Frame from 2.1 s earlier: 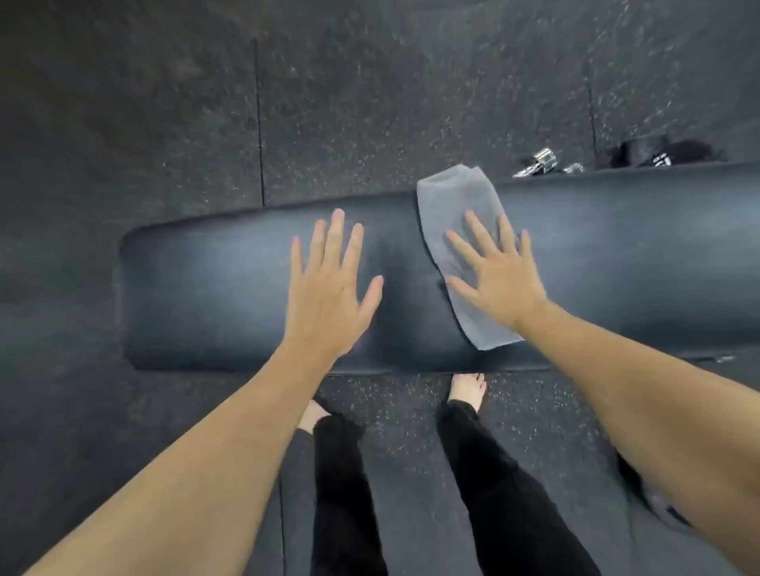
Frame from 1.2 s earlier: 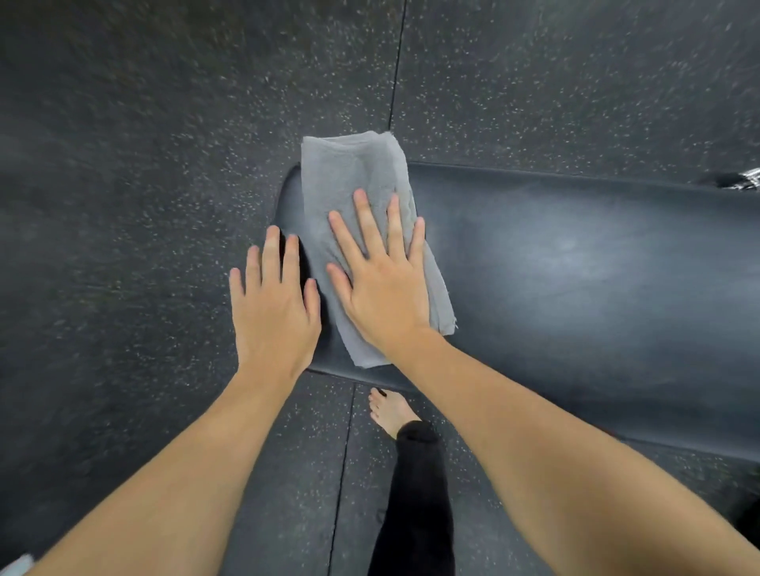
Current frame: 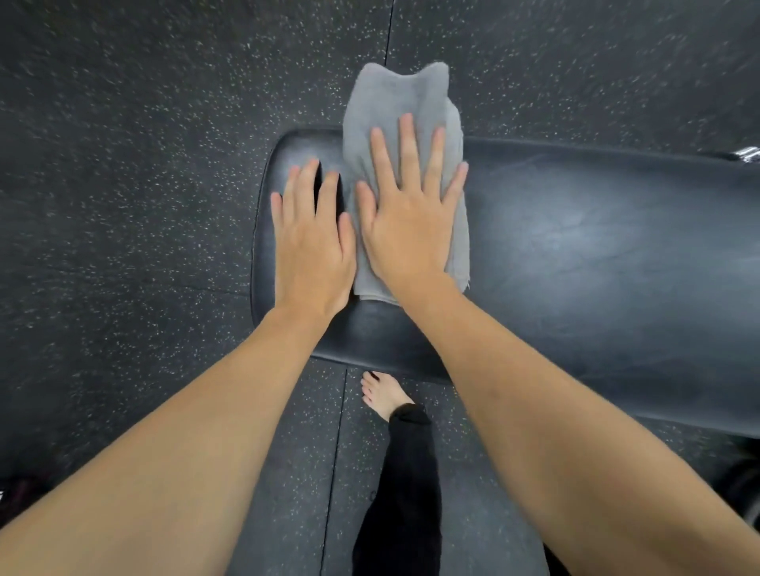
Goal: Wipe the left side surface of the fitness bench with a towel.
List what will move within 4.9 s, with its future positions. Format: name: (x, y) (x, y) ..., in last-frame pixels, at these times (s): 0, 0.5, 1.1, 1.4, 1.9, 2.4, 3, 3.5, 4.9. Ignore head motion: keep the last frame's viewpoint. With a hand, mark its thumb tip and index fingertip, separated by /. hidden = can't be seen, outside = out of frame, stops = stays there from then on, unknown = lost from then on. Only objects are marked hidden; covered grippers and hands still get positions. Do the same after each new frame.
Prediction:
gray towel: (407, 184) (622, 218) (621, 356) (657, 323) outside (756, 369) outside outside outside
left hand: (337, 213)/(329, 174) (440, 261)/(392, 177) (517, 257)/(484, 201) (568, 257)/(515, 192) (602, 264)/(575, 201) (679, 279)/(647, 202) outside/(759, 222) (755, 276)/(754, 223) outside
right hand: (369, 183)/(387, 135) (601, 202)/(622, 158) (595, 395)/(608, 352) (621, 322)/(646, 280) (751, 230)/outside (719, 381)/(741, 337) outside outside outside

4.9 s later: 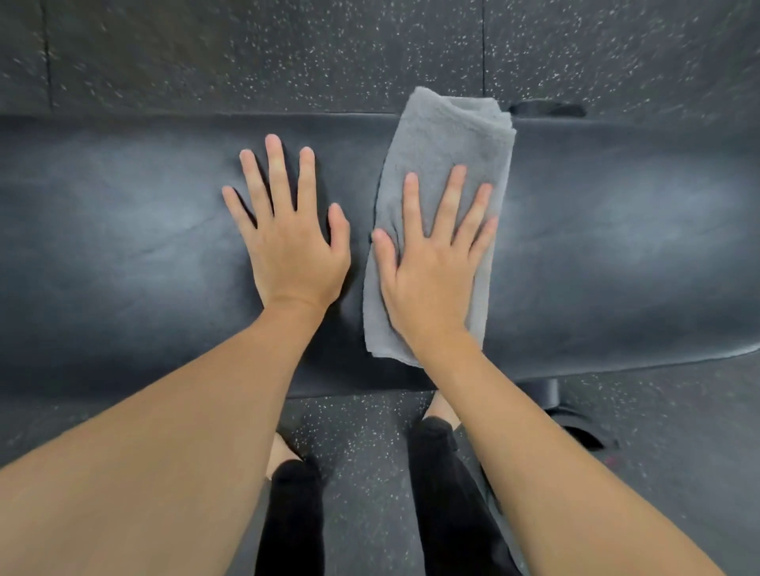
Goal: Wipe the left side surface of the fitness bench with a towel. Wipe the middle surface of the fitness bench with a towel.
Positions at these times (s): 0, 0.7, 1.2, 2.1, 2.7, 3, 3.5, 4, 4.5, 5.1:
gray towel: (437, 228) (615, 190) (636, 300) (747, 204) (678, 240) (584, 166) (420, 165) (411, 153) (132, 160) (237, 158)
left hand: (329, 209)/(299, 152) (326, 205)/(294, 151) (512, 188)/(496, 128) (501, 191)/(490, 132) (507, 192)/(491, 133) (412, 190)/(407, 131) (382, 186)/(357, 134) (94, 173)/(83, 137) (41, 193)/(29, 139) (44, 190)/(37, 141)
right hand: (382, 229)/(420, 179) (595, 161)/(610, 116) (617, 326)/(623, 281) (737, 179)/(748, 140) (642, 236)/(650, 194) (556, 104)/(555, 124) (371, 109)/(385, 131) (372, 98)/(388, 131) (51, 110)/(99, 125) (203, 105)/(232, 128)

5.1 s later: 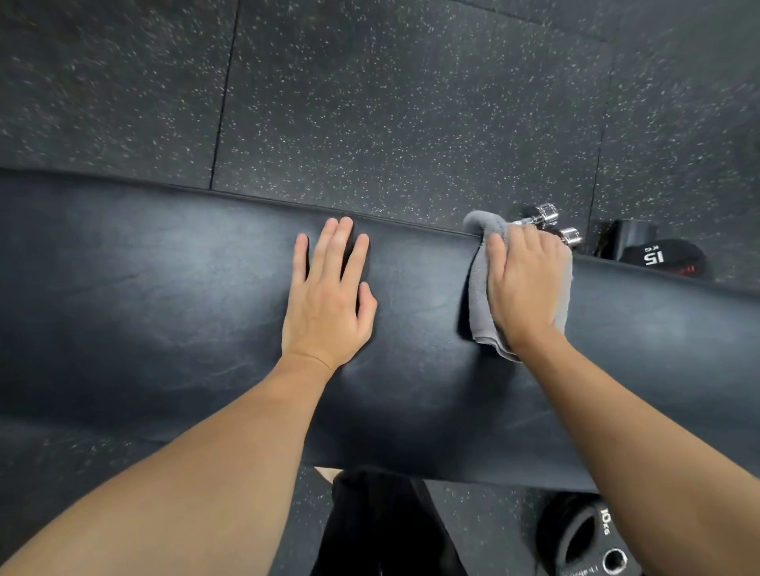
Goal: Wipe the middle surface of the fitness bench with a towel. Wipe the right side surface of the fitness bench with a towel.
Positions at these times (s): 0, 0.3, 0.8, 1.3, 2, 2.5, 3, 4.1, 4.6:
gray towel: (517, 281) (408, 262) (405, 262) (276, 242) (131, 224) outside (111, 398) (313, 434) (416, 481)
left hand: (359, 281)/(355, 236) (350, 281)/(346, 232) (293, 285)/(299, 240) (24, 285)/(16, 231) outside outside outside (208, 374)/(221, 341) (337, 387)/(347, 352)
right hand: (505, 238)/(507, 252) (372, 215)/(381, 222) (375, 215)/(388, 226) (238, 196)/(264, 203) (86, 202)/(95, 165) outside (116, 438)/(105, 429) (270, 441)/(266, 416) (389, 474)/(413, 447)

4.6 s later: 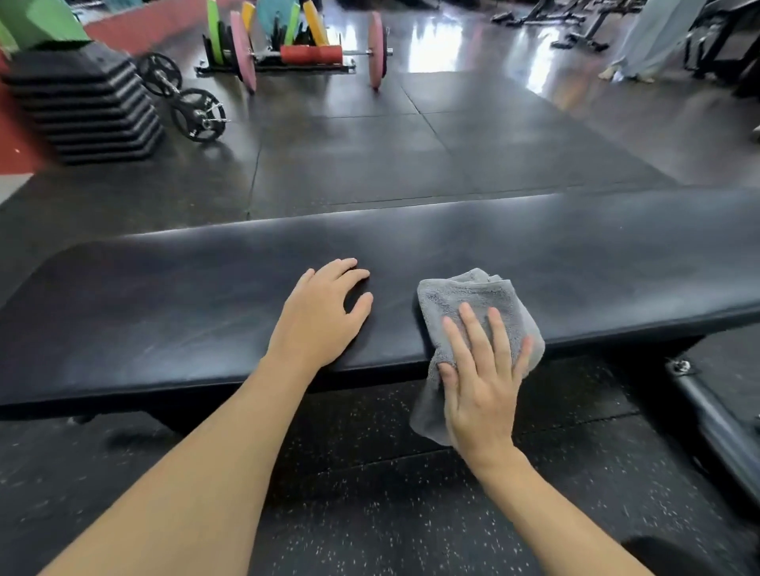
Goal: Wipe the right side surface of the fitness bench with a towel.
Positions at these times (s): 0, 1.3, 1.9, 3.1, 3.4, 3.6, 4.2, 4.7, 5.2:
gray towel: (475, 350) (695, 324) (736, 301) outside outside outside outside (751, 192) (691, 190)
left hand: (363, 292)/(363, 271) (567, 253)/(558, 227) (561, 252)/(553, 229) (675, 240)/(671, 219) (715, 210)/(704, 193) (719, 211)/(708, 192) (715, 213)/(704, 194) (719, 211)/(706, 194) (659, 201)/(656, 203)
right hand: (444, 351)/(452, 312) (713, 299)/(750, 299) (668, 311)/(725, 303) outside unknown

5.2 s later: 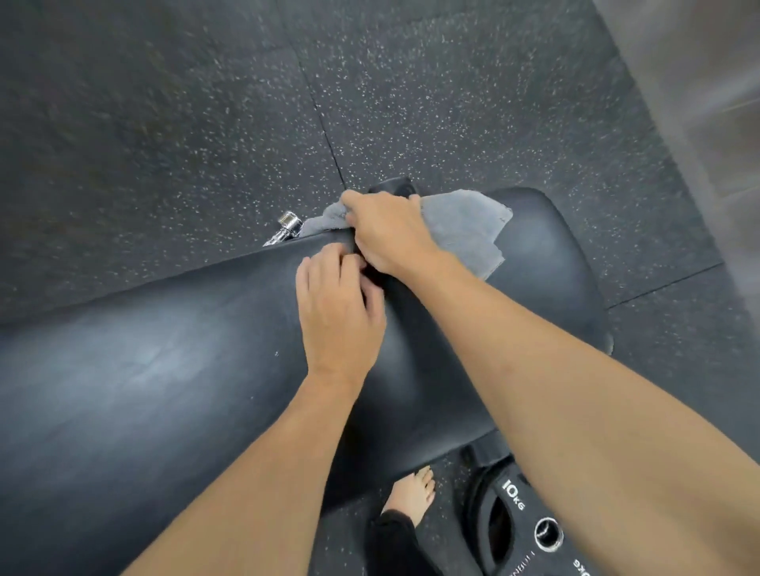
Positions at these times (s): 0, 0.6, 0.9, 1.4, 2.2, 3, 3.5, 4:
gray towel: (427, 228) (376, 265) (200, 312) (232, 297) (75, 341) outside outside (122, 427)
left hand: (355, 280)/(357, 276) (204, 376)/(175, 325) (142, 386)/(134, 351) outside outside outside outside outside
right hand: (358, 219)/(352, 222) (317, 243)/(321, 227) (116, 287)/(152, 286) (191, 260)/(214, 278) (24, 309)/(71, 323) outside outside (93, 445)/(106, 392)

